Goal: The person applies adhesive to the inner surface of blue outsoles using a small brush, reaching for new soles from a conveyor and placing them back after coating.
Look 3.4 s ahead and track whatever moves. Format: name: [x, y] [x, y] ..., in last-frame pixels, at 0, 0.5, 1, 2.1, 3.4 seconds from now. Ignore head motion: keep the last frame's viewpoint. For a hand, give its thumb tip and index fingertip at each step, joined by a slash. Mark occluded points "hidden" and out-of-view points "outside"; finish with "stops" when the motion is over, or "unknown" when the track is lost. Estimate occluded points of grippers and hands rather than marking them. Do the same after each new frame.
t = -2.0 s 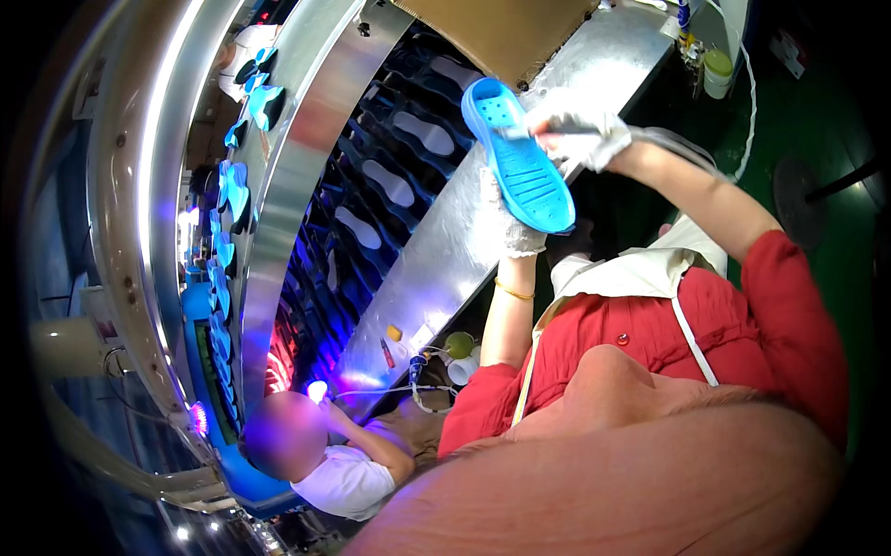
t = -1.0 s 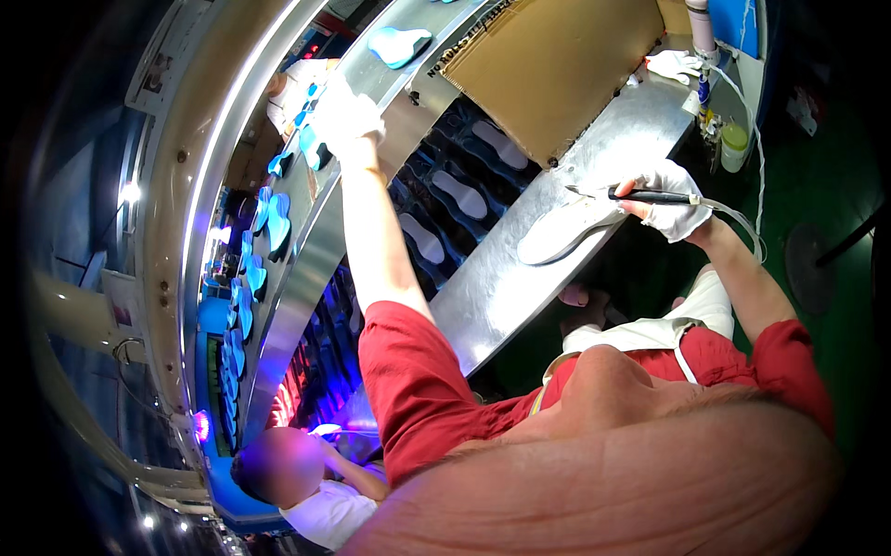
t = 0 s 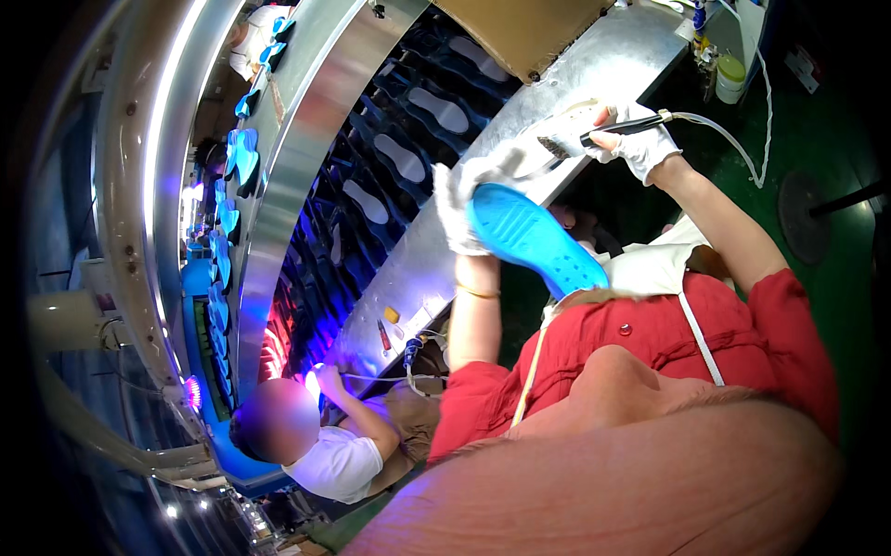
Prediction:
black glue brush with feed tube: [613, 131] [567, 166] [565, 200] [548, 203] [507, 175]
blue outsole: [536, 243] [554, 197] [533, 210] [438, 175] [460, 167]
left hand: [434, 171]/[490, 153] [477, 177]/[530, 139] [461, 188]/[499, 155] [415, 194]/[455, 138] [442, 144]/[471, 146]
right hand: [592, 136]/[595, 128] [543, 175]/[542, 156] [554, 210]/[550, 200] [531, 214]/[530, 206] [509, 197]/[497, 189]

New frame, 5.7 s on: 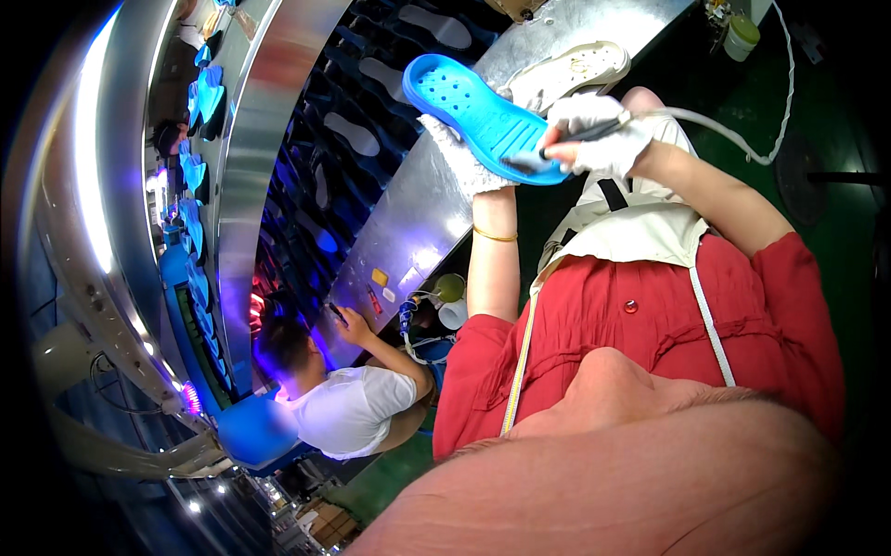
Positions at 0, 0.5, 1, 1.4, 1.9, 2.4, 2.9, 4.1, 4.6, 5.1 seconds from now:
black glue brush with feed tube: [581, 136] [570, 126] [557, 145] [563, 164] [544, 145] [547, 109] [549, 93] [517, 99] [551, 119] [610, 92]
blue outsole: [486, 121] [455, 98] [434, 97] [423, 98] [484, 95] [504, 124] [486, 100] [480, 142] [462, 134] outside
left hand: [426, 120]/[467, 85] [448, 138]/[479, 82] [407, 138]/[437, 93] [391, 133]/[430, 86] [430, 94]/[475, 87] [473, 95]/[505, 101] [431, 106]/[484, 87] [436, 165]/[481, 128] [415, 158]/[459, 124] outside
right hand: [552, 156]/[550, 149] [545, 146]/[545, 140] [535, 158]/[531, 149] [547, 187]/[544, 177] [530, 171]/[521, 163] [548, 144]/[534, 138] [535, 122]/[528, 111] [498, 117]/[493, 107] [538, 119]/[528, 129] [580, 102]/[578, 91]

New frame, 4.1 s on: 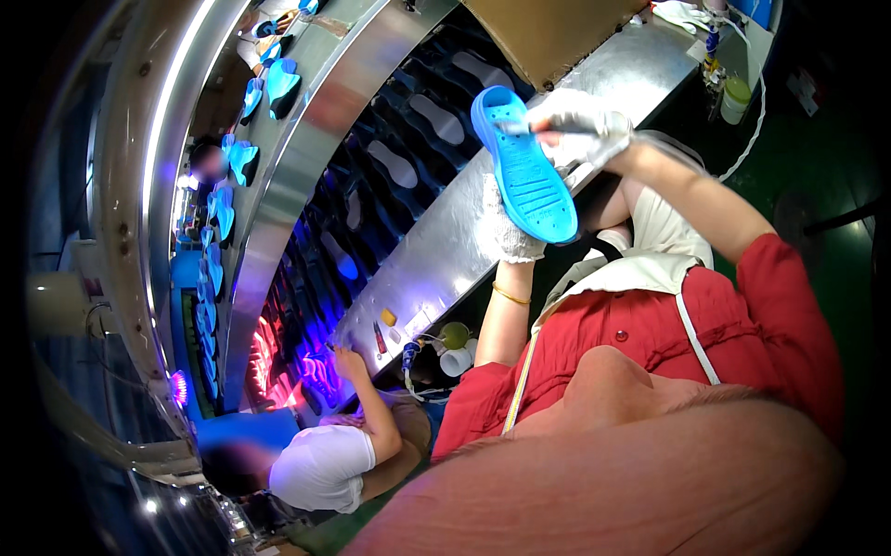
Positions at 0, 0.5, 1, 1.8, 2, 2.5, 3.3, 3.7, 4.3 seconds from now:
black glue brush with feed tube: [560, 126] [587, 142] [633, 118] [602, 138] [606, 149] [567, 161] [581, 231] [599, 218] [578, 213]
blue outsole: [523, 167] [510, 155] outside hidden hidden hidden hidden hidden hidden
blue outsole: [281, 83] [281, 83] [281, 83] [312, 177] [478, 251] [552, 227] [540, 226] [544, 215] [464, 190]
left hand: [483, 182]/[525, 155] [467, 170]/[507, 148] outside [212, 249]/[245, 220] [365, 177]/[404, 209] [501, 198]/[533, 167] [466, 201]/[506, 174] [500, 216]/[553, 191] [440, 207]/[483, 154]
right hand: [543, 141]/[541, 130] [576, 144]/[569, 147] [610, 127]/[609, 116] [589, 151]/[588, 141] [587, 157]/[589, 148] [546, 173]/[547, 161] [568, 239]/[563, 230] [582, 229]/[586, 224] [554, 232]/[554, 221]

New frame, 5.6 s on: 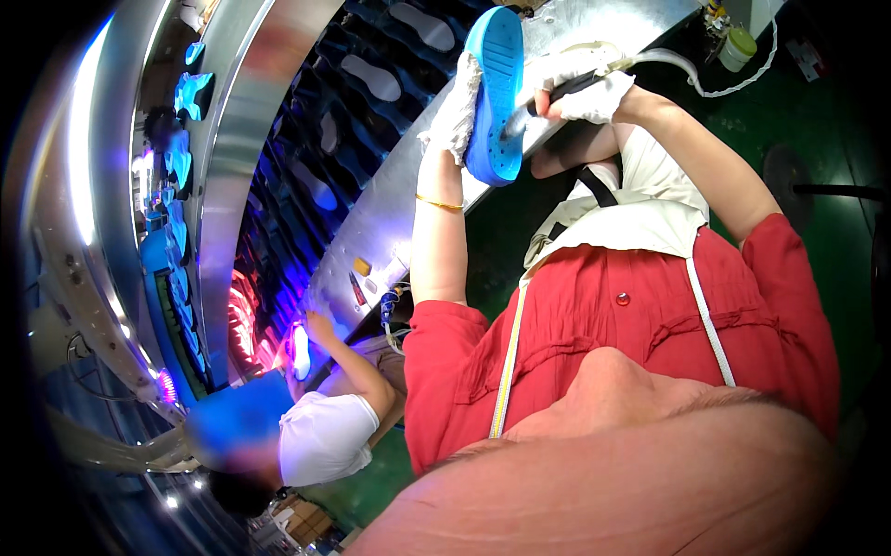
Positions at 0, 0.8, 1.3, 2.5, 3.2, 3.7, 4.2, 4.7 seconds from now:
black glue brush with feed tube: [564, 90] [579, 85] [573, 126] [572, 150] [560, 125] [544, 117] [544, 98] [554, 85]
blue outsole: [496, 97] [516, 135] [520, 131] [466, 86] [452, 77] [460, 74] [511, 98] [513, 97]
left hand: [468, 60]/[497, 64] [471, 132]/[505, 99] [464, 121]/[502, 87] [437, 126]/[476, 84] [412, 115]/[450, 72] [404, 102]/[448, 68] [479, 73]/[505, 77] [485, 69]/[521, 75]
right hand: [553, 124]/[547, 116] [554, 97]/[556, 82] [552, 137]/[546, 119] [549, 166]/[543, 158] [543, 148]/[540, 140] [536, 135]/[529, 121] [543, 133]/[532, 127] [555, 108]/[545, 100]

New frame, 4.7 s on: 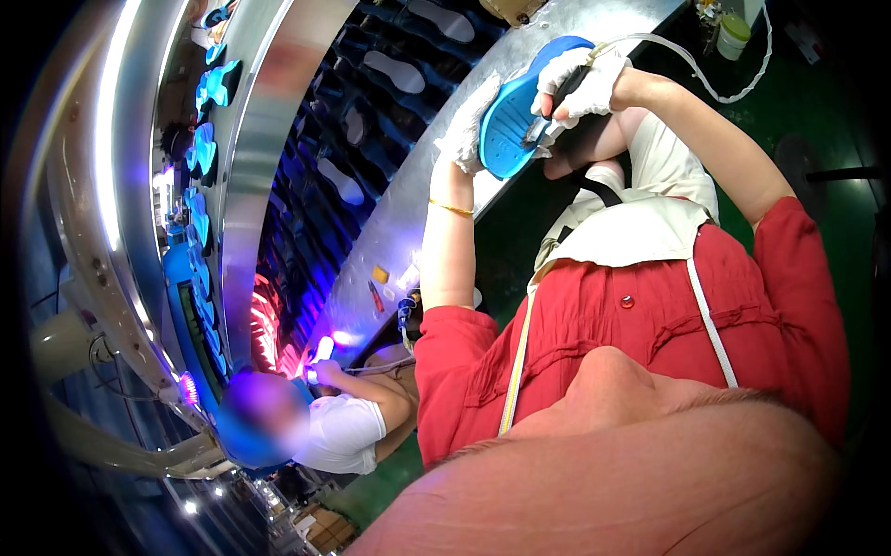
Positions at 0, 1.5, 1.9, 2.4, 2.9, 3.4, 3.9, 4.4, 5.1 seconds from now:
black glue brush with feed tube: [561, 95] [530, 130] [642, 42] [590, 92] [572, 93] [572, 115] [539, 134] [557, 189] [561, 155]
blue outsole: [523, 107] [472, 92] outside outside hidden hidden hidden hidden hidden
blue outsole: [219, 83] [219, 83] [219, 83] [218, 81] [254, 200] [522, 207] [528, 179] [512, 188] [458, 154]
left hand: [493, 81]/[530, 84] [429, 119]/[476, 87] outside [242, 82]/[232, 87] [181, 263]/[190, 220] [455, 175]/[515, 125] [458, 158]/[494, 123] [433, 166]/[481, 127] [428, 170]/[466, 118]
right hand: [563, 118]/[553, 110] [512, 146]/[507, 135] [607, 43]/[602, 35] [574, 108]/[569, 88] [561, 106]/[556, 85] [554, 123]/[555, 109] [517, 153]/[514, 138] [547, 195]/[547, 184] [533, 171]/[529, 165]

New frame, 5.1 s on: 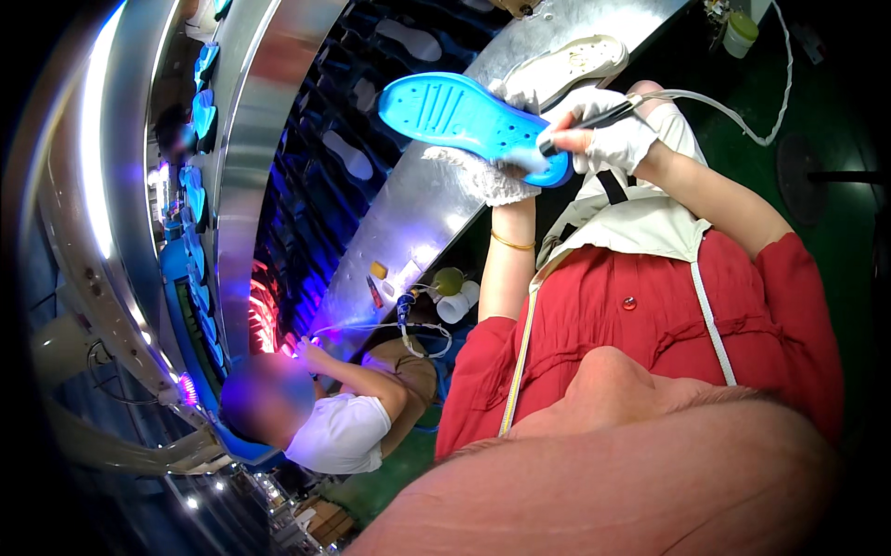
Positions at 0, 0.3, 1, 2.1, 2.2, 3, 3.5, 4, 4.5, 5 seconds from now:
black glue brush with feed tube: [582, 128] [572, 128] [558, 130] [571, 90] [571, 94] [580, 130] [583, 151] [580, 149] [572, 116] [584, 149]
blue outsole: [473, 128] [441, 122] [489, 92] [482, 141] [489, 142] [511, 122] [492, 114] [481, 87] [464, 79] [452, 78]
left hand: [440, 146]/[479, 93] [405, 161]/[456, 83] [445, 73]/[506, 68] [431, 127]/[472, 99] [445, 131]/[485, 104] [450, 116]/[486, 84] [430, 105]/[475, 78] [457, 119]/[486, 80] [431, 121]/[462, 81] [417, 110]/[453, 67]
right hand: [554, 143]/[549, 138] [549, 152]/[548, 145] [557, 149]/[552, 141] [553, 107]/[551, 91] [552, 111]/[550, 94] [558, 145]/[551, 128] [561, 169]/[562, 157] [559, 161]/[555, 153] [554, 131]/[544, 122] [563, 172]/[557, 161]

